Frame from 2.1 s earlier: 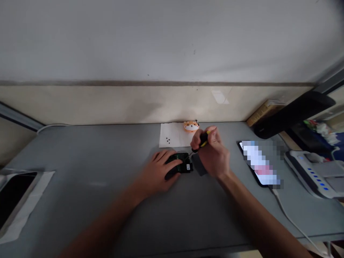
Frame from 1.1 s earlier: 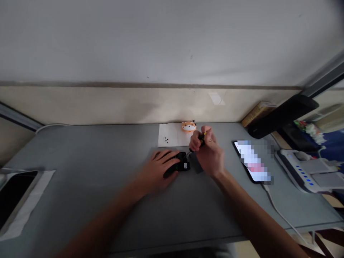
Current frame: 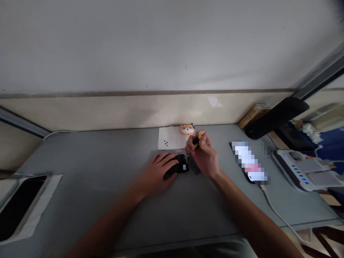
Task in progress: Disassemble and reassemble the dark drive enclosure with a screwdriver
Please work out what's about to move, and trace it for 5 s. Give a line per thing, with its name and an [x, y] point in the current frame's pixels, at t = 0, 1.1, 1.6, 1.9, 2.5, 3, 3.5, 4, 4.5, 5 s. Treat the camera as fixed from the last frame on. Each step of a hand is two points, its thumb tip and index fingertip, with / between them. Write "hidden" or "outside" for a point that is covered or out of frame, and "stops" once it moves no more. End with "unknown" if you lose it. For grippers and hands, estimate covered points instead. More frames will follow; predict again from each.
right hand: [201, 134]/[198, 139] [203, 134]/[194, 149] [204, 133]/[195, 148] [204, 134]/[195, 148] [201, 135]/[193, 151] [202, 134]/[194, 150] stops

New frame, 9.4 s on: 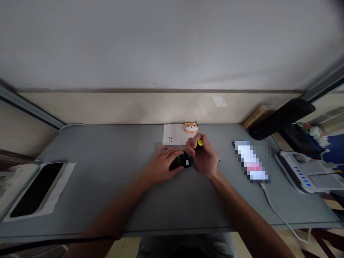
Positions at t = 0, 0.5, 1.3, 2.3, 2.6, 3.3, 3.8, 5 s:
black and yellow screwdriver: [198, 146] [197, 147] [197, 146] [219, 137] [221, 136] [200, 137] [182, 136] [183, 138]
left hand: [181, 166]/[184, 156] [182, 166]/[184, 155] [182, 166]/[184, 155] [175, 147]/[176, 149] [187, 137]/[187, 137] [169, 147]/[168, 153] [171, 149]/[170, 154] [172, 148]/[170, 153]
right hand: [204, 133]/[195, 149] [202, 133]/[194, 149] [202, 133]/[195, 148] [229, 121]/[225, 134] [232, 122]/[226, 133] [208, 120]/[201, 135] [186, 122]/[181, 137] [185, 124]/[182, 138]

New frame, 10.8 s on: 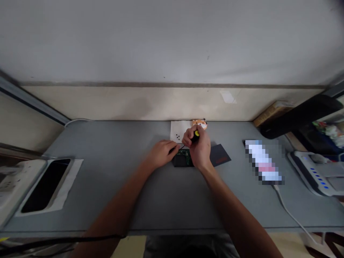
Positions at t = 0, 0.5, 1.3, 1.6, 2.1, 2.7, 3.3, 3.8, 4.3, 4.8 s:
black and yellow screwdriver: [194, 138] [196, 138] [205, 134] [226, 129] [238, 129] [236, 130] [253, 130] [272, 131] [249, 130] [230, 136]
green circuit board: [187, 157] [187, 157] [187, 157] [187, 157] [187, 157] [187, 157] [189, 157] [189, 155] [198, 180] [198, 177]
left hand: [180, 146]/[177, 151] [179, 145]/[176, 152] [182, 149]/[182, 150] [182, 146]/[182, 149] [193, 139]/[193, 141] [199, 141]/[199, 140] [195, 152]/[196, 141] [191, 162]/[195, 148] [205, 196]/[208, 179] [177, 149]/[178, 151]
right hand: [198, 122]/[193, 138] [199, 122]/[194, 137] [210, 118]/[205, 134] [236, 113]/[227, 129] [248, 115]/[242, 127] [247, 117]/[243, 127] [267, 117]/[259, 128] [296, 114]/[272, 130] [264, 113]/[248, 129] [218, 130]/[218, 137]

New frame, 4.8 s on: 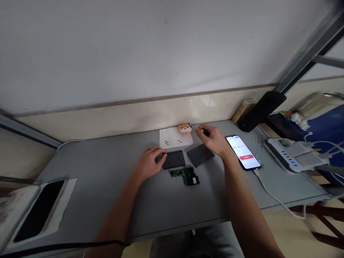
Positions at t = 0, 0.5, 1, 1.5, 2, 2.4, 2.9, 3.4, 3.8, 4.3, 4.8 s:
black and yellow screwdriver: [206, 133] [205, 141] [202, 141] [201, 141] [201, 141] [208, 135] [196, 145] stops
dark enclosure lid with red lettering: [200, 155] [199, 155] [196, 153] stops
left hand: [165, 153]/[167, 155] [161, 152]/[165, 155] [157, 147]/[161, 147] [161, 150]/[164, 151] [161, 151]/[165, 153] [160, 149]/[164, 150] [156, 150]/[157, 151] [155, 149]/[155, 151] [156, 149]/[157, 150] [157, 152]/[158, 154] [162, 157]/[165, 158]
right hand: [195, 130]/[197, 136] [197, 148]/[199, 146] [194, 145]/[198, 147] [193, 144]/[197, 146] [193, 143]/[197, 146] [199, 136]/[200, 139] [188, 145]/[188, 147] [190, 146]/[191, 146] stops

